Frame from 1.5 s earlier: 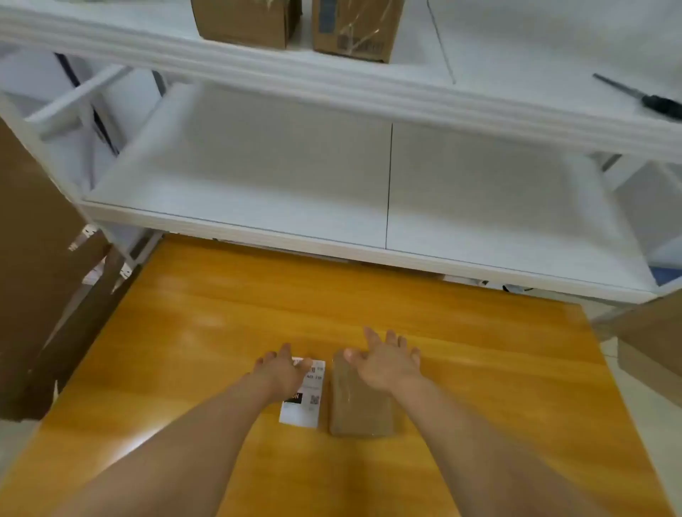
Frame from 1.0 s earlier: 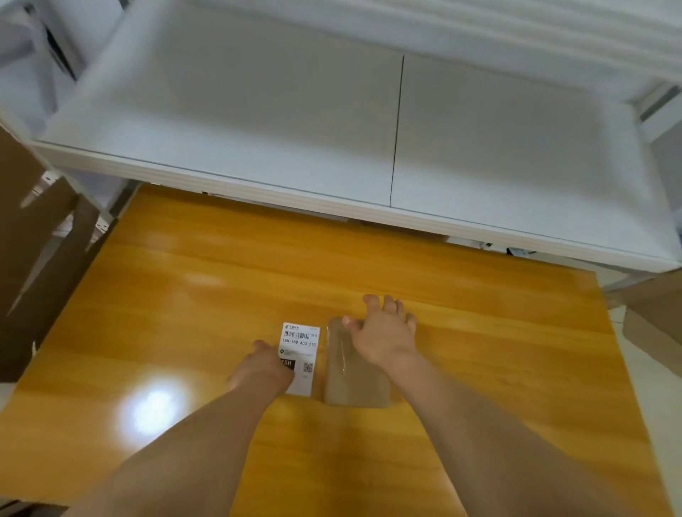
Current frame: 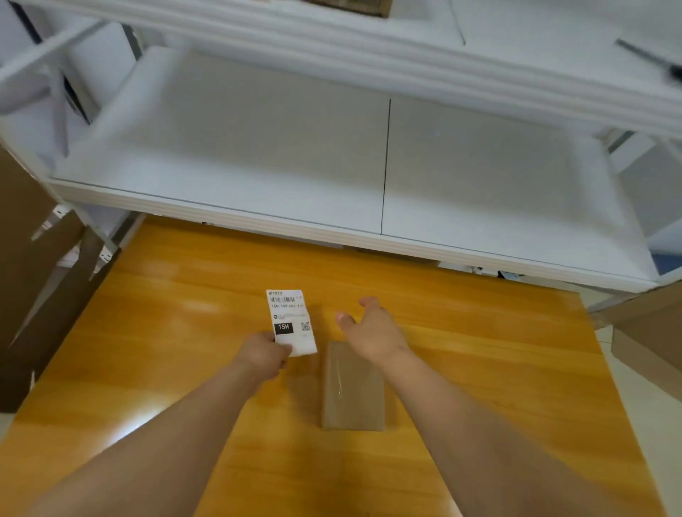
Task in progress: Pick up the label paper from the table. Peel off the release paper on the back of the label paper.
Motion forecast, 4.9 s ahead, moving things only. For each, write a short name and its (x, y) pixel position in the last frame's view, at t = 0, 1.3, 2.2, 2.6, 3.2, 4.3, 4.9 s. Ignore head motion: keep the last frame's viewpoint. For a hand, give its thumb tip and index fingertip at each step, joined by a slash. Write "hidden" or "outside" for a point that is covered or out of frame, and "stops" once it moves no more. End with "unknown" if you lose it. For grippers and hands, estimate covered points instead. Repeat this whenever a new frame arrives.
white printed shipping label: (291, 322) (372, 227) (338, 230) (341, 229) (306, 261) (365, 216) (360, 231)
left hand: (287, 349)/(291, 342) (342, 290)/(335, 296) (321, 296)/(321, 289) (310, 291)/(312, 289) (302, 292)/(302, 294) (330, 280)/(315, 233) (323, 285)/(312, 243)
right hand: (339, 311)/(361, 299) (382, 264)/(376, 263) (340, 276)/(342, 271) (341, 276)/(342, 270) (329, 285)/(340, 244) (341, 271)/(344, 251) (337, 278)/(340, 260)

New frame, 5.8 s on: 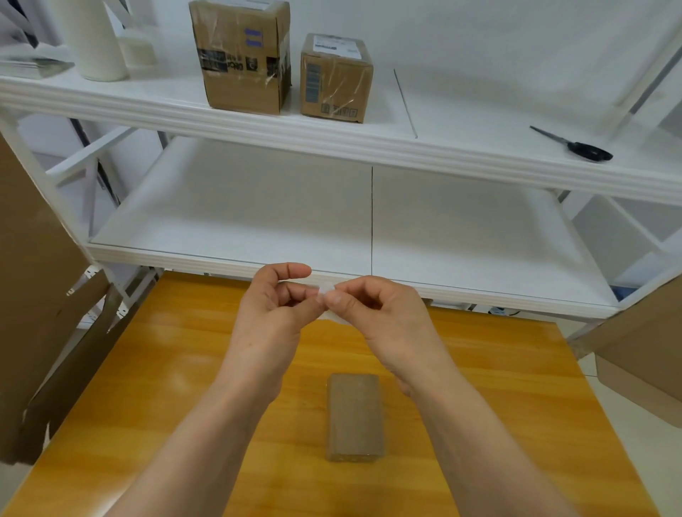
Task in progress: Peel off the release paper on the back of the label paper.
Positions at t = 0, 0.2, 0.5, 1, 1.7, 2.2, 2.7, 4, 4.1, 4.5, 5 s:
white printed shipping label: (328, 296) (329, 292) (340, 298) (342, 305) (348, 298) (352, 296) (337, 287) (352, 298) (350, 303) (348, 314) (350, 324)
translucent release paper: hidden hidden (327, 295) (317, 306) (318, 306) (317, 298) (304, 298) (304, 317) (305, 323) (313, 335) (309, 344)
left hand: (329, 294)/(312, 266) (327, 297)/(314, 270) (321, 298)/(321, 282) (321, 301)/(303, 278) (321, 291)/(332, 281) (328, 292)/(336, 288) (323, 294)/(324, 292) (314, 316)/(308, 304) (315, 323)/(309, 313) (320, 334)/(313, 328) (308, 346)/(299, 339)
right hand: (328, 290)/(327, 295) (337, 287)/(333, 296) (344, 280)/(337, 292) (352, 280)/(342, 291) (336, 296)/(336, 294) (344, 293)/(343, 295) (333, 294)/(334, 303) (360, 294)/(358, 285) (358, 299)/(357, 290) (357, 311)/(356, 302) (359, 317)/(362, 310)

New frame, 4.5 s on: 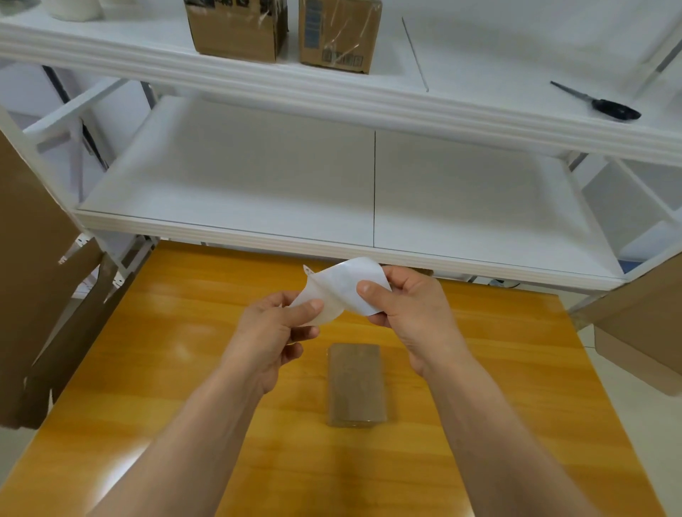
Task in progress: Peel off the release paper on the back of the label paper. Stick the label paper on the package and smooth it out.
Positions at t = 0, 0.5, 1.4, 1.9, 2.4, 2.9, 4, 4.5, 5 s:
white printed shipping label: (352, 282) (353, 293) (353, 297) (353, 305) (352, 309) (349, 309) (353, 318) stops
translucent release paper: (314, 304) (311, 308) (318, 312) (314, 320) (309, 332) (298, 337) (293, 365) (314, 354) (314, 354)
left hand: (322, 303)/(314, 297) (309, 316)/(300, 309) (317, 302)/(312, 315) (309, 321)/(306, 331) (302, 329)/(301, 334) (292, 341)/(291, 344) (277, 371)/(256, 364) (333, 305)/(330, 313) (333, 333)/(337, 322)
right hand: (361, 279)/(360, 269) (363, 286)/(367, 278) (349, 296)/(351, 287) (361, 299)/(361, 288) (365, 301)/(367, 290) (359, 301)/(364, 290) (354, 316)/(364, 306) (363, 322)/(360, 316) (359, 338)/(351, 325)

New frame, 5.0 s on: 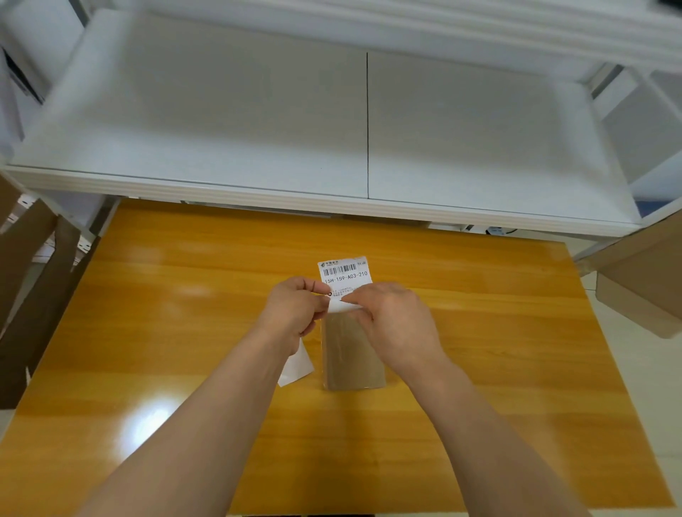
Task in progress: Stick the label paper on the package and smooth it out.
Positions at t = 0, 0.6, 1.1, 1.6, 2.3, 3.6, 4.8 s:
white printed shipping label: (345, 284) (352, 287) (352, 300) (357, 335) (357, 343) (354, 347) (353, 347)
left hand: (324, 302)/(328, 290) (321, 287)/(331, 285) (335, 307)/(334, 289) (341, 363)/(342, 331) (341, 363)/(340, 337) (340, 372)/(342, 341) (335, 369)/(341, 343)
right hand: (353, 309)/(344, 293) (374, 299)/(380, 294) (380, 305)/(384, 304) (380, 350)/(373, 334) (379, 351)/(370, 343) (369, 365)/(365, 346) (370, 364)/(362, 347)

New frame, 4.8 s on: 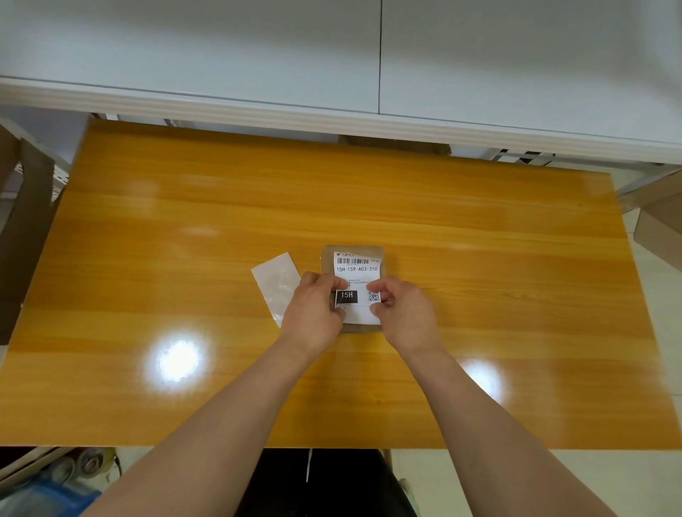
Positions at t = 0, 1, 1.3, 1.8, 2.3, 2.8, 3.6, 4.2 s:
left hand: (337, 311)/(344, 284) (333, 311)/(345, 285) (332, 310)/(345, 286) (335, 309)/(354, 283) (340, 304)/(349, 272) (336, 291)/(342, 255) (343, 310)/(336, 249) (353, 330)/(337, 254)
right hand: (375, 307)/(367, 289) (379, 306)/(368, 285) (380, 309)/(370, 285) (371, 310)/(364, 288) (366, 303)/(366, 271) (366, 285)/(372, 250) (372, 305)/(371, 262) (376, 322)/(380, 274)

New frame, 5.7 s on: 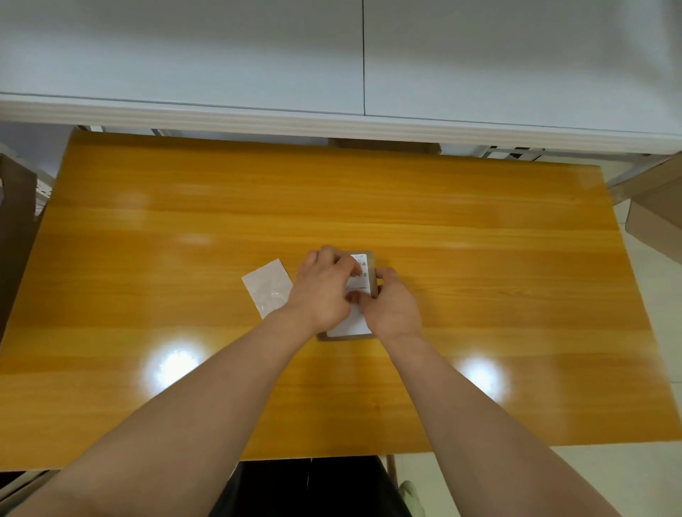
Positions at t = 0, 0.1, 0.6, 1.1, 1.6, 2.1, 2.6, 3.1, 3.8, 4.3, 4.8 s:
white printed shipping label: (351, 295) (348, 299) (342, 299) (340, 303) (334, 309) (332, 308) (333, 309) (333, 312) (334, 316) (347, 302) (346, 304)
small brown cardboard package: (347, 296) (344, 299) (339, 299) (337, 303) (331, 309) (330, 308) (331, 310) (331, 313) (331, 316) (344, 301) (345, 303)
left hand: (347, 295)/(355, 264) (350, 296)/(360, 255) (341, 290)/(341, 236) (358, 294)/(343, 239) (341, 264)/(347, 251) (332, 299)/(322, 254) (330, 280)/(329, 260) (319, 260)/(331, 260) (319, 281)/(324, 266) (345, 291)/(319, 253) (342, 288)/(324, 265)
right hand: (351, 290)/(370, 271) (350, 289)/(362, 263) (353, 287)/(356, 268) (335, 315)/(353, 271) (367, 288)/(356, 279) (331, 300)/(345, 246) (336, 277)/(339, 258) (340, 267)/(345, 261) (329, 288)/(340, 268) (352, 274)/(371, 261) (332, 291)/(340, 246)

